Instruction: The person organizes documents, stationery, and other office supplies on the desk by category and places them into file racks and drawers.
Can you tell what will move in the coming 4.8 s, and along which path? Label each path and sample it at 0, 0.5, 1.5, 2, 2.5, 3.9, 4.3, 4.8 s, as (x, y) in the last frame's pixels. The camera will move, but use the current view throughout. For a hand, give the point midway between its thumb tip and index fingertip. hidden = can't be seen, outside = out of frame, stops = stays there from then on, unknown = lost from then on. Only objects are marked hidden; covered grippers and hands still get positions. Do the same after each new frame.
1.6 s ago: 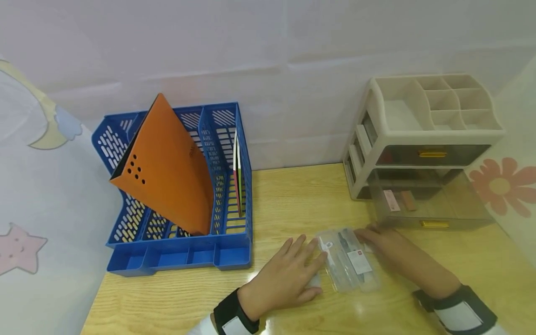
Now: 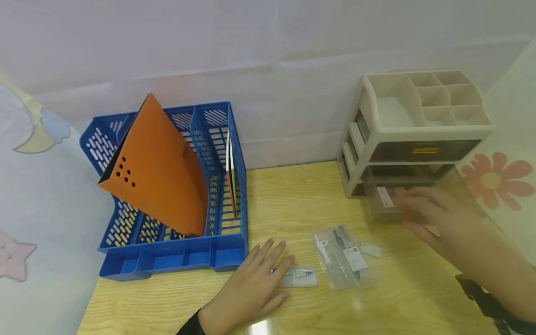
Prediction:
brown eraser: (408, 212) hidden hidden hidden (414, 195) stops
left hand: (298, 278) (289, 282) (289, 279) (292, 270) (303, 262) (317, 265) (318, 265) (311, 270)
right hand: (407, 215) (416, 190) (412, 190) (408, 191) (383, 229) (376, 253) (368, 256) (383, 236)

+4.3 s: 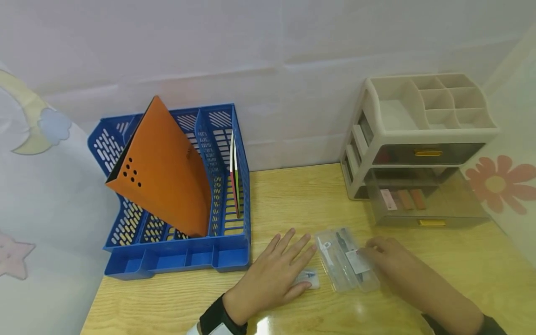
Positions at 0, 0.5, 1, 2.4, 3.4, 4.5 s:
left hand: (320, 267) (313, 271) (301, 275) (296, 273) (312, 273) (318, 275)
right hand: (371, 259) (386, 238) (435, 199) (439, 190) (462, 221) (436, 216)

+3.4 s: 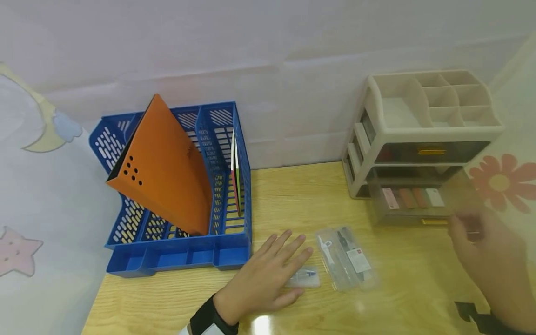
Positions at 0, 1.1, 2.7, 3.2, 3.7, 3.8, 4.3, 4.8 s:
translucent drawer with yellow handle: (427, 198) (426, 191) (411, 174) stops
translucent drawer with yellow handle: hidden hidden (390, 191) (390, 191) (397, 192) (397, 191) (398, 192) (402, 197)
left hand: (313, 272) (319, 274) (304, 267) (304, 267) (311, 272) stops
right hand: (465, 221) (439, 215) (423, 175) (433, 183) (413, 196) (411, 196) (411, 198) (419, 209)

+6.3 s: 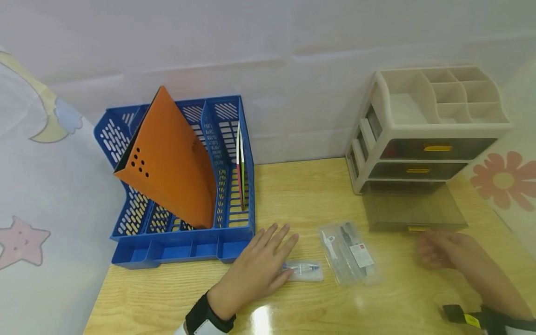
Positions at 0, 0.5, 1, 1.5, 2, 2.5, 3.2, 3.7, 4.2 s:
small clear case with blue compass: (302, 272) (302, 272) (303, 271) (302, 271) (301, 253) (298, 241) (319, 215) (367, 205) (398, 200)
left hand: (301, 256) (297, 267) (293, 273) (285, 266) (287, 250) (289, 240) (284, 237) (289, 252) (292, 263)
right hand: (428, 241) (399, 225) (345, 224) (318, 244) (310, 254) (309, 242) (340, 225) (389, 218) (412, 210)

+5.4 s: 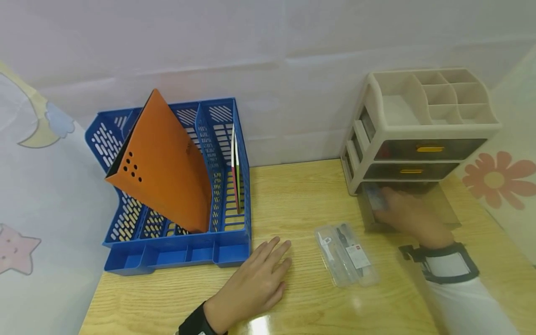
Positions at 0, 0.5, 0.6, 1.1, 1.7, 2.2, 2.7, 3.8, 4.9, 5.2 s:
clear case with white compass: (335, 256) (335, 256) (335, 256) (335, 256) (335, 256) (332, 251) (325, 251) (317, 238) (318, 218) (321, 218)
left hand: (293, 274) (293, 273) (292, 273) (297, 259) (307, 248) (311, 242) (314, 244) (314, 237) (305, 226) (312, 232)
right hand: (383, 203) (381, 199) (381, 199) (385, 200) (353, 239) (343, 260) (339, 265) (333, 237) (328, 217) (330, 215)

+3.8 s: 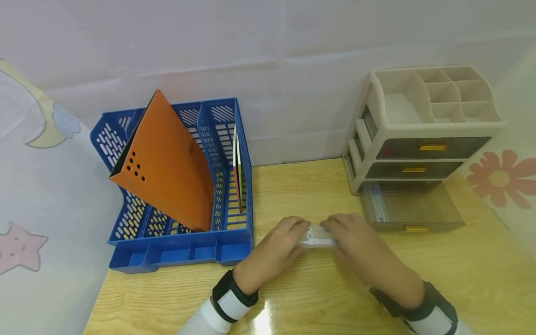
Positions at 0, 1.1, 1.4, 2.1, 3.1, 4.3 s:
clear case with white compass: (318, 237) (319, 217) (322, 217) (346, 218) (400, 218) (402, 202)
left hand: (315, 236) (306, 225) (313, 231) (308, 238) (286, 262) (292, 278)
right hand: (334, 236) (329, 217) (332, 214) (360, 214) (417, 211) (416, 195)

